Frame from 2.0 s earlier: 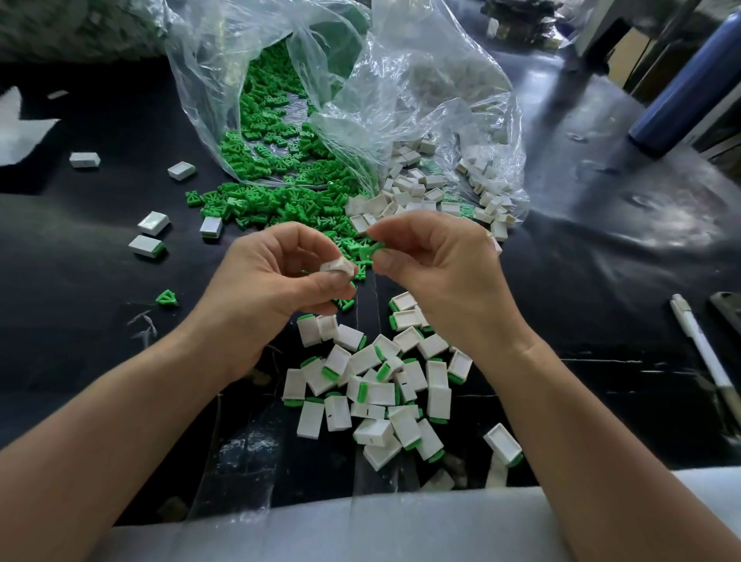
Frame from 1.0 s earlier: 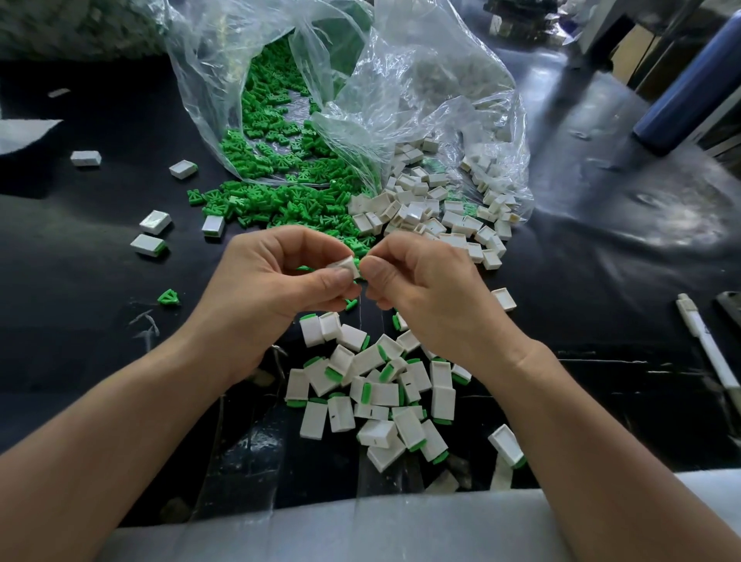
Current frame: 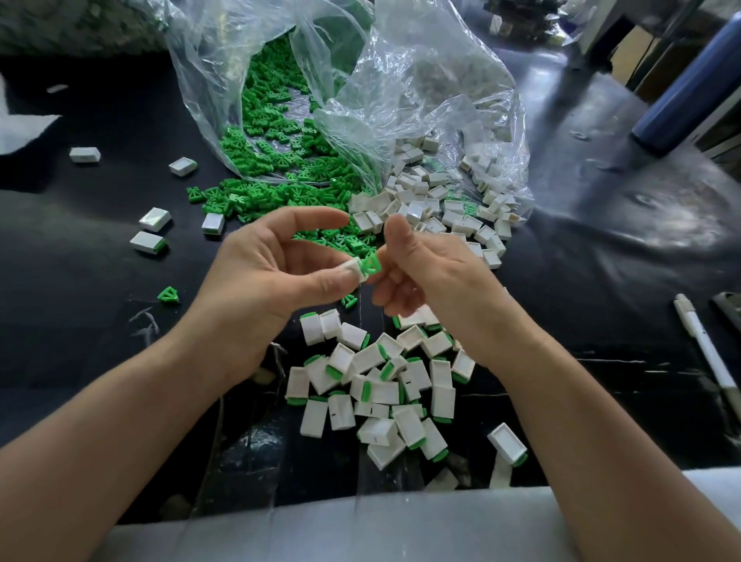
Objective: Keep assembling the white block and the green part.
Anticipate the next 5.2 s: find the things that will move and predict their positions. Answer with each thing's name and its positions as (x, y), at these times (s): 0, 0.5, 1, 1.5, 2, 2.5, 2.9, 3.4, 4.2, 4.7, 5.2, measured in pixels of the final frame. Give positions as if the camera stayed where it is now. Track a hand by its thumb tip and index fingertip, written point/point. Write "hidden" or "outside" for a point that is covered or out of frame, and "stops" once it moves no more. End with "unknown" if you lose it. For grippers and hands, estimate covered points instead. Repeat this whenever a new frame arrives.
white plastic block: (353, 270) (358, 273) (355, 270) (352, 284) hidden hidden hidden hidden (351, 284) (387, 321) hidden
green plastic clip: (370, 265) (367, 270) (361, 263) (350, 272) hidden hidden hidden hidden (353, 272) (395, 318) hidden
left hand: (360, 285)/(355, 222) (364, 281)/(357, 224) (354, 266)/(353, 214) (346, 276)/(362, 220) (349, 287)/(357, 227) (349, 290)/(354, 226) (350, 290)/(355, 227) (348, 288)/(353, 226) (361, 303)/(353, 223) (389, 351)/(402, 269) (354, 289)/(358, 253)
right hand: (387, 226)/(365, 290) (353, 230)/(344, 290) (350, 234)/(338, 293) (343, 241)/(336, 307) (334, 254)/(324, 291) (334, 253)/(311, 273) (333, 252)/(312, 273) (335, 251)/(307, 274) (347, 268)/(349, 273) (410, 228)/(410, 238) (468, 249)/(470, 234)

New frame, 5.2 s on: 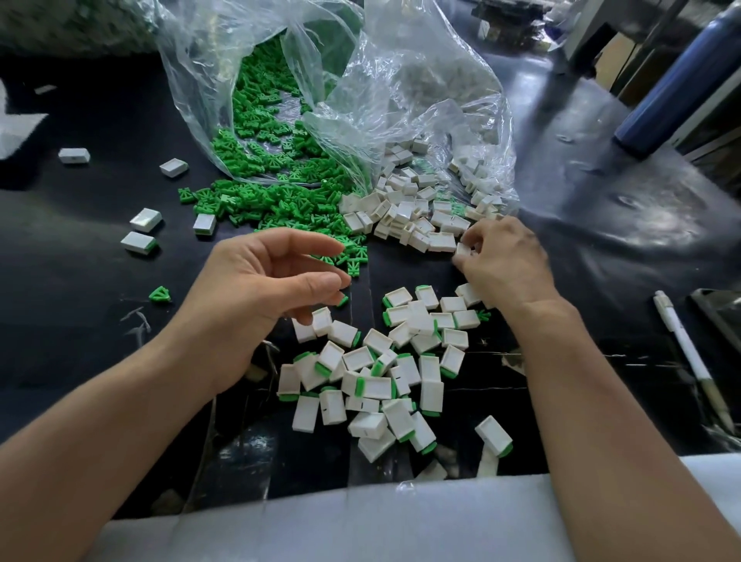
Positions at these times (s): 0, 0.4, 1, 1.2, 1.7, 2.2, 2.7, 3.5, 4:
white plastic block: (463, 251) (366, 255) (318, 252) (320, 254) (333, 269) (332, 273) (334, 273) (332, 300) (343, 269)
green plastic clip: (340, 299) (340, 299) (340, 299) (344, 296) (368, 253) (344, 269) (344, 275) (349, 268) (353, 262)
left hand: (344, 286)/(348, 252) (349, 289)/(343, 221) (336, 266)/(327, 238) (337, 269)/(332, 246) (346, 277)/(355, 252) (347, 280)/(345, 244) (344, 282)/(343, 241) (351, 315)/(356, 251) (342, 279)/(346, 227)
right hand: (456, 248)/(458, 234) (360, 256)/(355, 259) (332, 295)/(315, 272) (332, 295)/(320, 274) (363, 243)/(360, 242) (339, 264)/(341, 268) (344, 267)/(351, 291) (335, 291)/(349, 306) (354, 226)/(329, 303)

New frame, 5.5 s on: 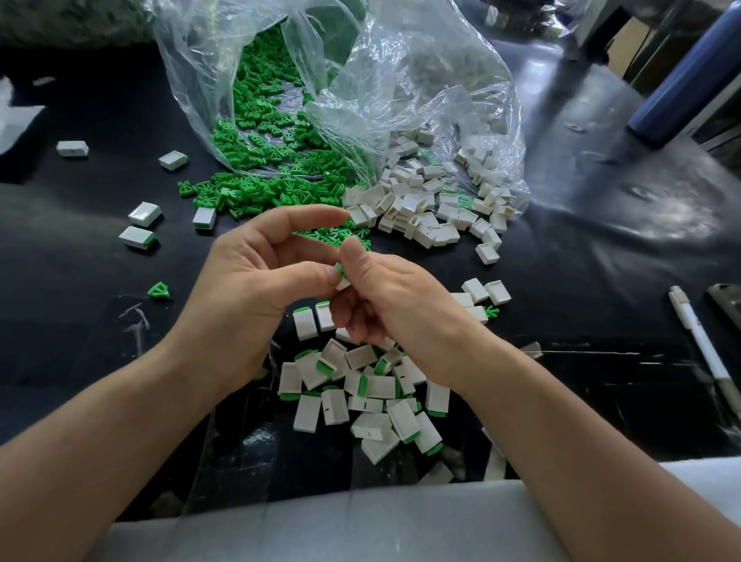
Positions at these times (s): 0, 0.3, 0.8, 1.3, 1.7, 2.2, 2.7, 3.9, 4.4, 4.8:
white plastic block: (342, 280) (340, 278) (339, 275) (337, 271) (376, 346) stops
green plastic clip: (340, 270) (342, 267) (344, 261) (346, 255) (375, 329) stops
white plastic block: hidden hidden hidden hidden hidden (427, 224) (334, 272) (324, 263) (335, 261) (336, 265)
green plastic clip: hidden hidden hidden hidden hidden hidden hidden (372, 249) (378, 245) (391, 249)
left hand: (339, 277)/(354, 222) (339, 281)/(348, 218) (339, 282)/(348, 223) (356, 268)/(338, 209) (366, 286)/(371, 250) (344, 266)/(349, 235) (344, 277)/(340, 231) (333, 274)/(346, 249) (343, 274)/(348, 245) (347, 279)/(351, 250)
right hand: (334, 236)/(330, 303) (324, 240)/(327, 280) (323, 242)/(332, 283) (374, 196)/(365, 278) (425, 219)/(426, 205) (422, 219)/(431, 218) (348, 241)/(343, 256) (370, 230)/(354, 242) (377, 226)/(367, 227) (394, 232)/(376, 235)

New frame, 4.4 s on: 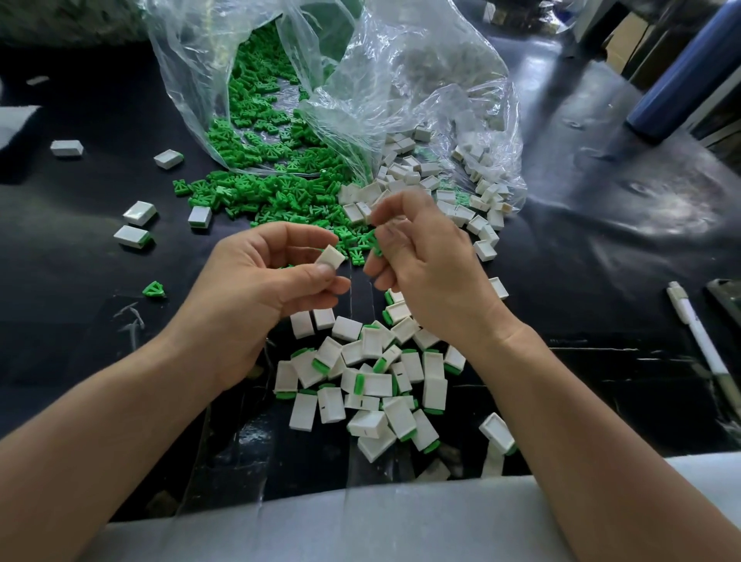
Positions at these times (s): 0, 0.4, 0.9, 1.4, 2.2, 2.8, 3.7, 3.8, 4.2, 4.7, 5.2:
white plastic block: (330, 258) (332, 262) (335, 264) (334, 266) (330, 287) (330, 299) (336, 302) (331, 292) (325, 277) (340, 259) (334, 267)
green plastic clip: (374, 242) (387, 246) (368, 252) (346, 259) (341, 284) (339, 299) (345, 303) (339, 298) (330, 276) (352, 253) (345, 264)
left hand: (338, 272)/(343, 242) (342, 277)/(347, 248) (346, 273)/(345, 252) (347, 277)/(338, 238) (348, 297)/(344, 238) (342, 308)/(351, 233) (349, 310)/(351, 241) (341, 306)/(341, 235) (331, 281)/(317, 222) (350, 280)/(337, 213) (352, 281)/(348, 213)
right hand: (373, 223)/(363, 224) (390, 229)/(372, 232) (353, 240)/(351, 240) (347, 252)/(341, 249) (340, 281)/(348, 299) (336, 287)/(348, 301) (340, 286)/(359, 320) (336, 279)/(354, 310) (329, 262)/(344, 295) (350, 213)/(303, 297) (334, 228)/(322, 291)

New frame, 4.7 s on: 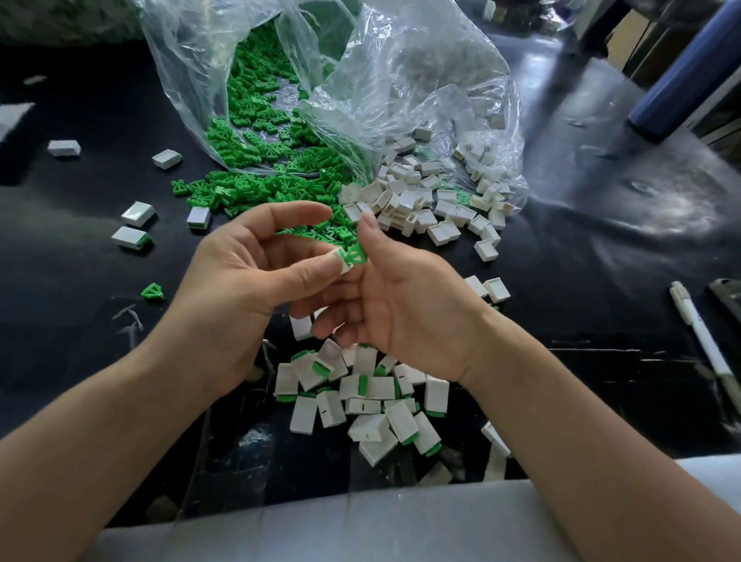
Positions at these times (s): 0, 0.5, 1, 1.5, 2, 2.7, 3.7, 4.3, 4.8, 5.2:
white plastic block: (340, 261) (335, 269) (335, 276) (342, 270) (338, 276) hidden hidden (340, 276) (365, 322) (350, 330)
green plastic clip: (353, 255) (346, 266) (347, 261) (349, 256) (336, 263) hidden hidden (344, 262) (373, 309) (341, 321)
left hand: (352, 282)/(337, 214) (353, 284)/(349, 215) (353, 290)/(349, 206) (344, 264)/(339, 203) (335, 273)/(350, 224) (331, 279)/(347, 220) (331, 275)/(346, 211) (346, 280)/(336, 211) (376, 312)/(370, 247) (346, 276)/(346, 240)
right hand: (351, 214)/(303, 299) (335, 229)/(323, 293) (327, 240)/(334, 306) (338, 230)/(320, 291) (327, 236)/(328, 297) (321, 247)/(291, 259) (322, 239)/(282, 261) (338, 249)/(343, 260) (372, 233)/(370, 242) (426, 231)/(399, 200)

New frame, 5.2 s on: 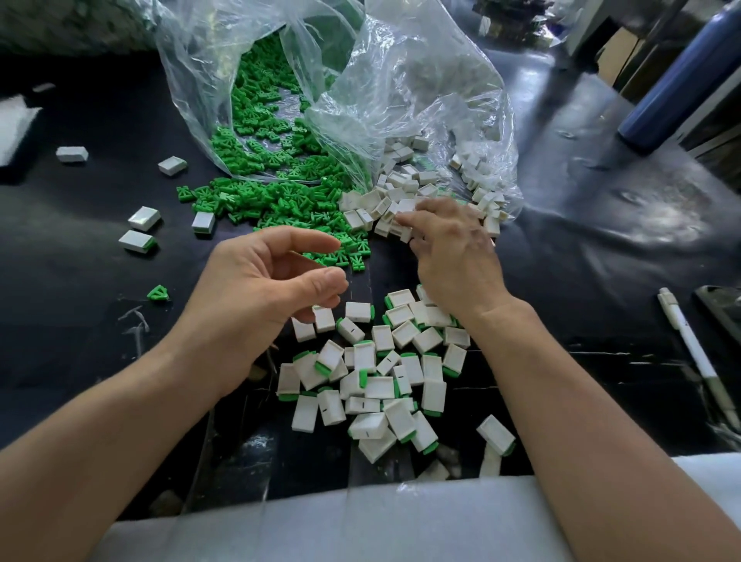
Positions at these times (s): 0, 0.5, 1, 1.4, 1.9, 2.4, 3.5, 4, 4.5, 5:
white plastic block: hidden (378, 252) (329, 267) (324, 262) (327, 270) (331, 271) (335, 275) (334, 283) (332, 280) (341, 267)
green plastic clip: (358, 263) (358, 263) (358, 263) (369, 272) (374, 272) (356, 256) (347, 267) (343, 280) (347, 272) (353, 260)
left hand: (347, 279)/(347, 245) (343, 275)/(335, 229) (333, 269)/(324, 227) (324, 260)/(322, 227) (335, 276)/(330, 234) (341, 281)/(338, 254) (344, 282)/(338, 238) (341, 288)/(339, 244) (346, 295)/(344, 229) (341, 274)/(341, 218)
right hand: (423, 237)/(397, 208) (373, 234)/(373, 234) (359, 246)/(346, 237) (368, 267)/(361, 258) (364, 275)/(357, 262) (352, 247)/(353, 245) (341, 262)/(343, 265) (337, 274)/(349, 301) (336, 281)/(350, 302) (345, 225)/(317, 298)

